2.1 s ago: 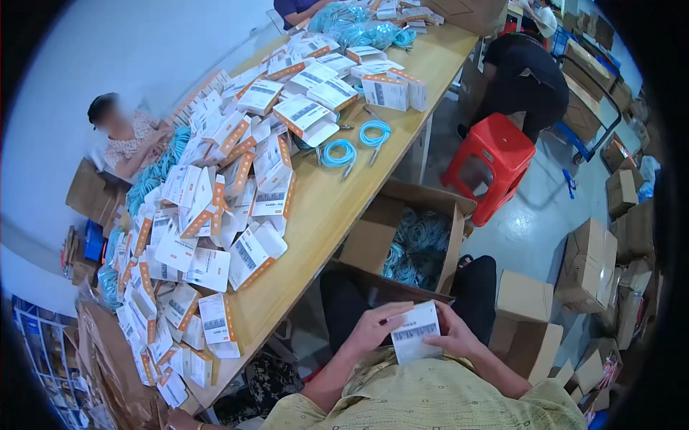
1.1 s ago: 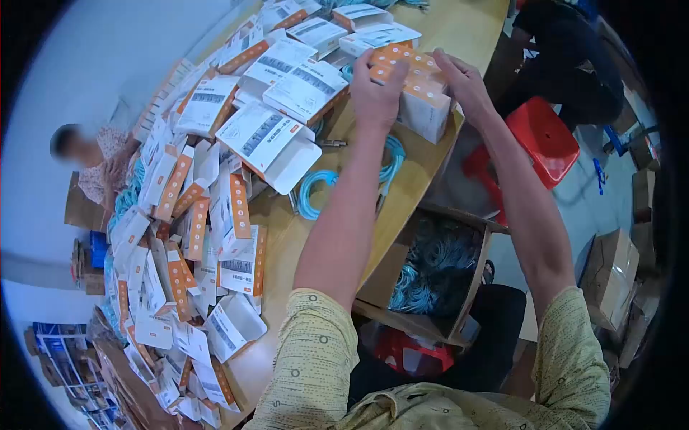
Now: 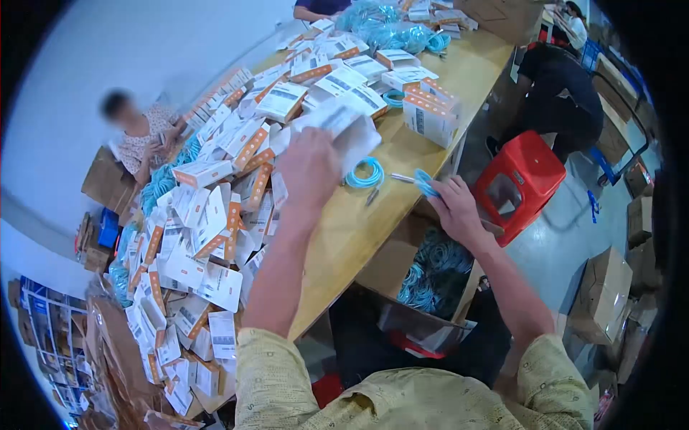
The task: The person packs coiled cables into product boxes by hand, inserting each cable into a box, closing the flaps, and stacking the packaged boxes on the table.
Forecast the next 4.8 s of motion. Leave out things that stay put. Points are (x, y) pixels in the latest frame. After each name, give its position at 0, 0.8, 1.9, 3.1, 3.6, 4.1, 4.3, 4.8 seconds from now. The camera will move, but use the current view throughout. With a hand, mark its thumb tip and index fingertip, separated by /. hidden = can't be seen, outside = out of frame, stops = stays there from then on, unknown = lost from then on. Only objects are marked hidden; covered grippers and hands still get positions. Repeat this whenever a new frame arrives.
white and orange product box: (336, 131) (354, 247) (348, 231) (439, 359) (455, 378) (449, 372) stops
coiled light blue cable: (426, 184) (452, 327) (429, 303) (457, 338) hidden hidden hidden hidden
left hand: (327, 150)/(329, 140) (448, 319)/(454, 295) (352, 227)/(334, 203) (429, 361)/(419, 351) (445, 378)/(434, 366) (436, 383)/(430, 360) (443, 378)/(435, 347) (435, 377)/(423, 344)
right hand: (434, 199)/(429, 188) (447, 309)/(452, 308) (436, 312)/(433, 292) (461, 331)/(458, 318) (465, 348)/(468, 345) (443, 377)/(443, 365) (443, 374)/(446, 359) (456, 363)/(449, 349)

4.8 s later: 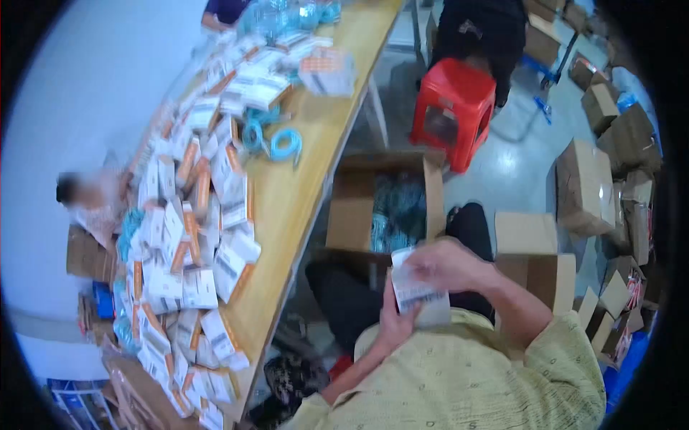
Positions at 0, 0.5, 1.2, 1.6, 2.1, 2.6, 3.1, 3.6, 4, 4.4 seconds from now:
white and orange product box: (421, 290) (421, 304) (421, 311) (420, 311) (419, 316) (360, 151) (322, 88) stops
white and orange product box: (234, 266) (234, 266) (234, 266) (234, 266) (234, 266) (234, 266) (234, 266) (234, 266) (234, 266) (272, 263)
coiled light blue cable: (284, 144) (284, 144) (284, 144) (284, 144) (284, 144) (284, 144) (296, 160) (335, 224) (350, 226) (310, 233)
left hand: (418, 304)/(390, 273) (401, 300)/(399, 285) (400, 295)/(403, 286) (399, 294)/(405, 282) (398, 304)/(406, 290) (308, 210)/(299, 198) (310, 172)/(294, 157) (320, 221)/(320, 210) (292, 242)/(269, 233) (309, 277)/(272, 266)
right hand: (425, 278)/(411, 266) (434, 286)/(423, 279) (430, 289)/(424, 282) (426, 285)/(420, 279) (431, 300)/(420, 290) (366, 153)/(359, 134) (319, 147)/(325, 140) (332, 229)/(328, 222) (361, 218)/(351, 218) (312, 225)/(313, 214)

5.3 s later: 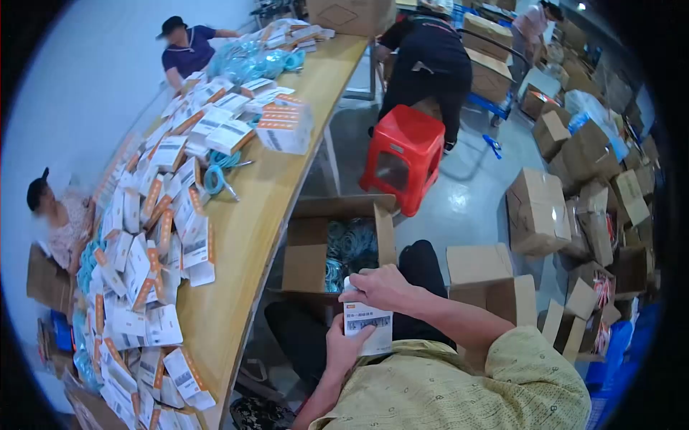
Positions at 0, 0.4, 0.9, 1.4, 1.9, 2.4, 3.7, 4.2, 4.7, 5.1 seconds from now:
white and orange product box: (367, 324) (375, 319) (371, 323) (370, 336) (366, 349) (365, 348) (270, 143) (274, 148) stops
coiled light blue cable: (213, 180) (213, 180) (213, 180) (213, 180) (213, 180) (213, 180) (213, 180) (262, 232) (302, 271) (328, 281)
left hand: (370, 334)/(358, 320) (379, 335)/(363, 317) (375, 333)/(350, 308) (347, 329)/(343, 320) (349, 336)/(349, 322) (348, 335)/(353, 321) (231, 201)/(213, 192) (250, 235)/(246, 224) (266, 268)/(268, 261) (214, 262)/(215, 260)
right hand: (348, 297)/(358, 285) (362, 325)/(369, 311) (391, 307)/(391, 290) (375, 313)/(372, 314) (376, 325)/(367, 321) (369, 323)/(363, 321) (284, 145)/(271, 132) (272, 224)/(264, 200) (295, 284)/(294, 266) (327, 293)/(323, 277)

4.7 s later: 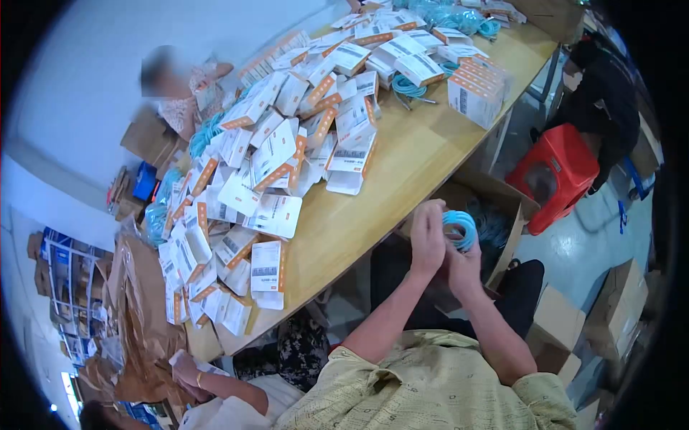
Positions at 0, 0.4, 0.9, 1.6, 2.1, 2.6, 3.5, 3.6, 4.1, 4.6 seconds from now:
white and orange product box: (349, 161) (350, 160) (384, 250) (441, 321) (435, 322) (457, 316) (456, 333) (455, 333) (457, 334) (461, 336)
coiled light blue cable: (456, 231) (468, 253) (486, 244) (457, 284) hidden hidden hidden hidden hidden hidden
left hand: (432, 211)/(432, 205) (366, 177)/(365, 176) (362, 253)/(357, 247) (446, 294)/(448, 273) (427, 305)/(426, 283) (446, 311)/(441, 287) (442, 309)/(445, 301) (444, 312)/(449, 305) (449, 315)/(460, 306) (452, 317)/(463, 308)
right hand: (445, 239)/(452, 222) (465, 264)/(467, 247) (492, 256)/(498, 227) (464, 296)/(455, 288) (440, 316)/(442, 309) (460, 317)/(463, 309) (479, 308)/(476, 304) (477, 312)/(475, 306) (477, 313)/(475, 308) (480, 317)/(476, 311)

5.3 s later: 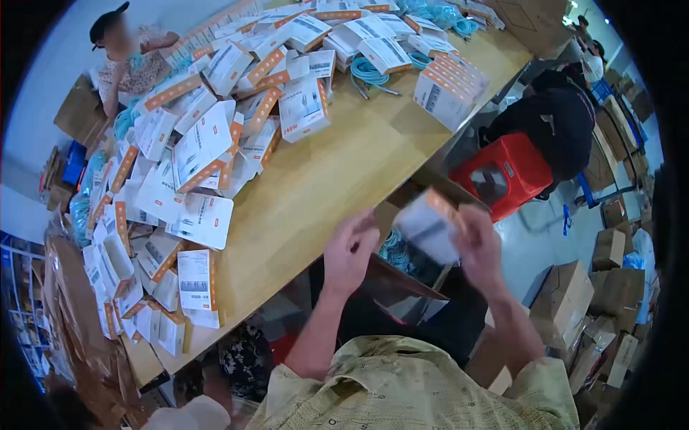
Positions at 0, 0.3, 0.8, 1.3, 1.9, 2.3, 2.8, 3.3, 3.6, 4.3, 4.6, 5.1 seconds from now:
white and orange product box: (432, 227) (433, 105) stops
white and orange product box: (384, 55) (384, 55) (384, 55) (384, 55) (384, 55) (384, 55) (384, 55) (384, 55) (384, 55) (384, 120) (450, 256) (448, 335)
coiled light blue cable: (369, 71) (369, 71) (368, 107) (310, 100) (359, 173) (265, 107) (409, 214) (466, 237) (474, 230) (496, 196) (481, 247) hidden
coiled light blue cable: hidden hidden hidden (322, 118) (356, 191) (316, 167) stops
left hand: (374, 238)/(370, 214) (377, 94)/(373, 75) (362, 121)/(358, 111) (301, 101)/(298, 111) (369, 153)/(352, 165) (254, 75)/(256, 95) (445, 137)/(418, 158) (469, 213)/(468, 215) (472, 182)/(454, 173) (347, 159)/(354, 91) (417, 276)/(436, 230) (444, 344)/(436, 318)
right hand: (454, 238)/(459, 215) (448, 114)/(446, 102) (448, 135)/(446, 117) (413, 192)/(418, 160) (361, 209)/(371, 174) (329, 175)/(333, 166) (397, 245)/(433, 179) (473, 229)/(465, 216) (485, 239)/(469, 231) (513, 203)/(505, 186) (482, 246)/(477, 224) (462, 307)/(467, 297)

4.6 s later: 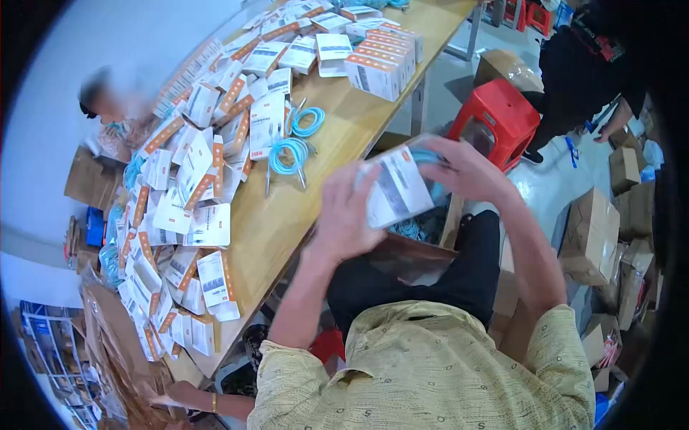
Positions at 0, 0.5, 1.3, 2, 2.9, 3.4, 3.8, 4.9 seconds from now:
white and orange product box: (396, 187) (445, 278) (440, 282) (440, 299) (440, 302) (439, 297) (406, 195) (371, 83)
coiled light blue cable: (307, 121) (307, 121) (307, 121) (307, 121) (307, 121) (307, 121) (307, 121) (300, 108)
left hand: (385, 219)/(374, 167) (446, 289)/(433, 265) (431, 288)/(421, 252) (421, 276)/(424, 266) (429, 280)/(437, 269) (425, 283)/(435, 271) (366, 232)/(359, 212) (304, 111)/(297, 94)
right hand: (427, 170)/(417, 153) (454, 247)/(457, 235) (457, 272)/(455, 261) (459, 269)/(456, 264) (456, 278)/(452, 276) (456, 290)/(453, 277) (434, 208)/(430, 183) (414, 172)/(419, 152)

